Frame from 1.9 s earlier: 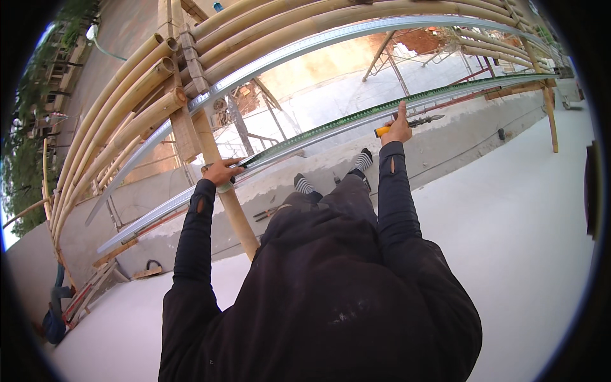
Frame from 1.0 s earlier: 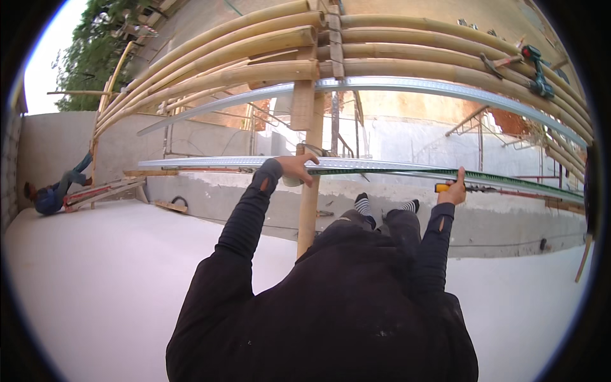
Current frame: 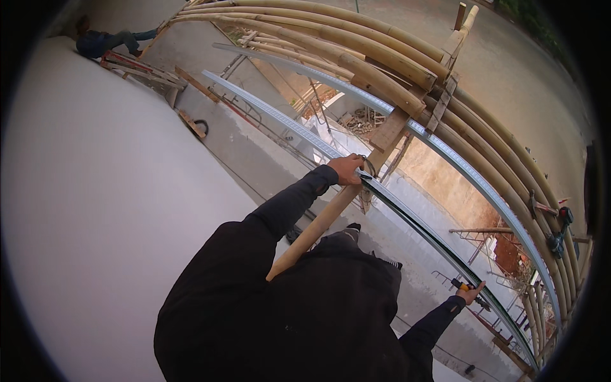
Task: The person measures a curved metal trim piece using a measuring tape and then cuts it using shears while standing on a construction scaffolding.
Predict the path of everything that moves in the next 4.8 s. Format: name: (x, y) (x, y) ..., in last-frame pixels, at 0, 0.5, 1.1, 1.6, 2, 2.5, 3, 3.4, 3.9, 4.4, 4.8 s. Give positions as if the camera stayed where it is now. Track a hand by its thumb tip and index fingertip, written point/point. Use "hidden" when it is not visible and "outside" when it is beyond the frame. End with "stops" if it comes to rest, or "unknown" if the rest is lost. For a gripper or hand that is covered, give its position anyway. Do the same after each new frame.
yellow and black metal shears: (470, 293) (470, 295) (466, 291) (468, 296) (440, 319) (399, 312) (390, 319) (376, 322) (402, 286) (388, 261) (392, 253)
right hand: (485, 281)/(475, 288) (488, 284)/(477, 290) (485, 282)/(477, 287) (485, 286)/(476, 290) (438, 314)/(438, 316) (391, 334)/(391, 327) (380, 345)/(380, 320) (361, 346)/(366, 325) (383, 309)/(393, 285) (376, 268)/(375, 269) (380, 257)/(380, 259)

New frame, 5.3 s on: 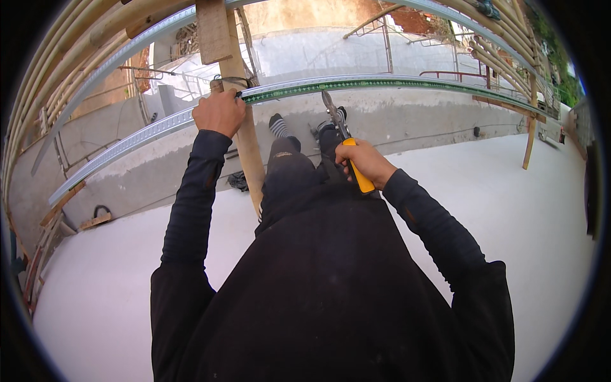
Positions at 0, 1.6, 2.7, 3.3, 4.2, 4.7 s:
tape measure with green blade: (230, 102) (235, 106) (257, 144) (336, 163) (368, 141) (389, 140)
yellow and black metal shears: (347, 140) (347, 131) (435, 139) (448, 149) (474, 139) (484, 151)
left hand: (237, 100)/(233, 95) (239, 104)/(235, 102) (270, 138)/(260, 138) (351, 174)/(343, 157) (379, 152)/(367, 137) (403, 155)/(390, 140)
right hand: (337, 156)/(340, 156) (340, 142)/(344, 148) (438, 146)/(427, 127) (446, 156)/(441, 138) (471, 144)/(468, 129) (485, 159)/(483, 140)

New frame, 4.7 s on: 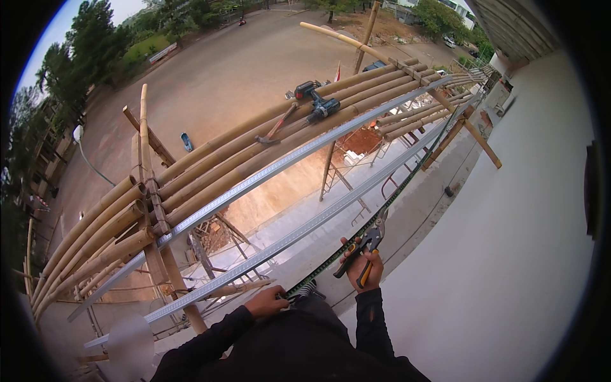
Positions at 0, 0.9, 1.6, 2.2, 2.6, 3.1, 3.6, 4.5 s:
tape measure with green blade: (278, 298) (301, 296) (341, 289) (342, 290) stops
yellow and black metal shears: (365, 247) (420, 260) (383, 296) (364, 302) (363, 294) (337, 283) (296, 302) (253, 298)
left hand: (287, 304)/(284, 297) (306, 300)/(302, 296) (344, 291)/(338, 288) (342, 299)/(341, 288) (348, 287)/(343, 292) (347, 277)/(341, 277) (298, 293)/(297, 290) (257, 286)/(258, 289)
right hand: (369, 254)/(359, 239) (415, 267)/(414, 252) (378, 301)/(375, 295) (359, 304)/(355, 302) (355, 299)/(356, 293) (328, 302)/(331, 290) (290, 336)/(295, 313) (243, 333)/(254, 311)

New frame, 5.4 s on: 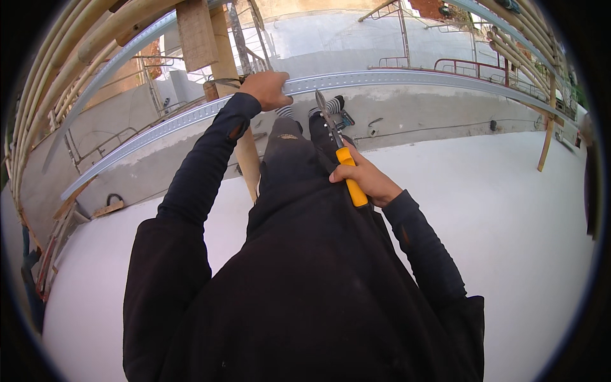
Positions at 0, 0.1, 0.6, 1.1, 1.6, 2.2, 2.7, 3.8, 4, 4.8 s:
long silver metal trim strip: (315, 83) (318, 83) (323, 86) (328, 89) (330, 88) (323, 86) (321, 81) (321, 81) (320, 80) (325, 78)
right hand: (334, 177)/(339, 143) (333, 176)/(339, 145) (324, 165)/(325, 162) (317, 169)/(321, 166) (315, 167)/(327, 165) (325, 170)/(338, 156) (335, 161)/(346, 150) (326, 167)/(338, 153) (325, 168)/(336, 156) (334, 158)/(342, 145)

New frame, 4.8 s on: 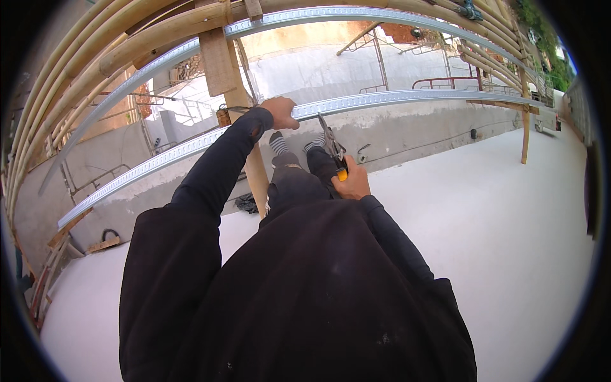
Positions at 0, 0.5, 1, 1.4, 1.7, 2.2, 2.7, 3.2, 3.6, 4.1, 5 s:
yellow and black metal shears: (336, 154) (341, 153) (361, 167) (344, 170) (343, 169) (346, 168) (339, 162) (341, 162) (346, 165) stops
long silver metal trim strip: (318, 108) (319, 108) (322, 109) (322, 117) (320, 117) (320, 119) (317, 110) (317, 111) (319, 116) (321, 118) (322, 122)
right hand: (337, 174)/(343, 162) (347, 175)/(352, 166) (363, 198)/(351, 178) (343, 192)/(342, 170) (342, 191)/(346, 165) (347, 193)/(349, 163) (337, 182)/(339, 164) (338, 181)/(338, 165) (343, 188)/(343, 172) (346, 186)/(343, 174) (339, 185)/(341, 174)

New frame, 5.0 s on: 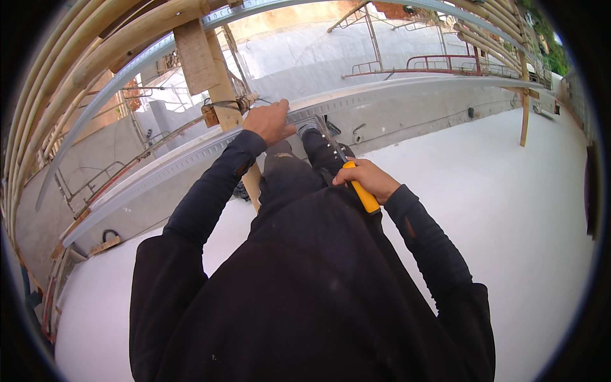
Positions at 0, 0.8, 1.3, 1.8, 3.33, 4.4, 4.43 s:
yellow and black metal shears: (344, 159) (358, 136) (355, 131) (351, 144) (348, 136) stops
left hand: (292, 126)/(281, 111) (291, 125)/(281, 112) (290, 125)/(281, 113) (290, 128)/(281, 116) (387, 165)/(380, 135) (353, 163)/(361, 106) (354, 166)/(361, 106)
right hand: (335, 182)/(336, 167) (336, 158)/(348, 163) (334, 151)/(348, 161) (335, 150)/(343, 150) (335, 152)/(334, 143) (359, 130)/(338, 145) (358, 131)/(338, 145)

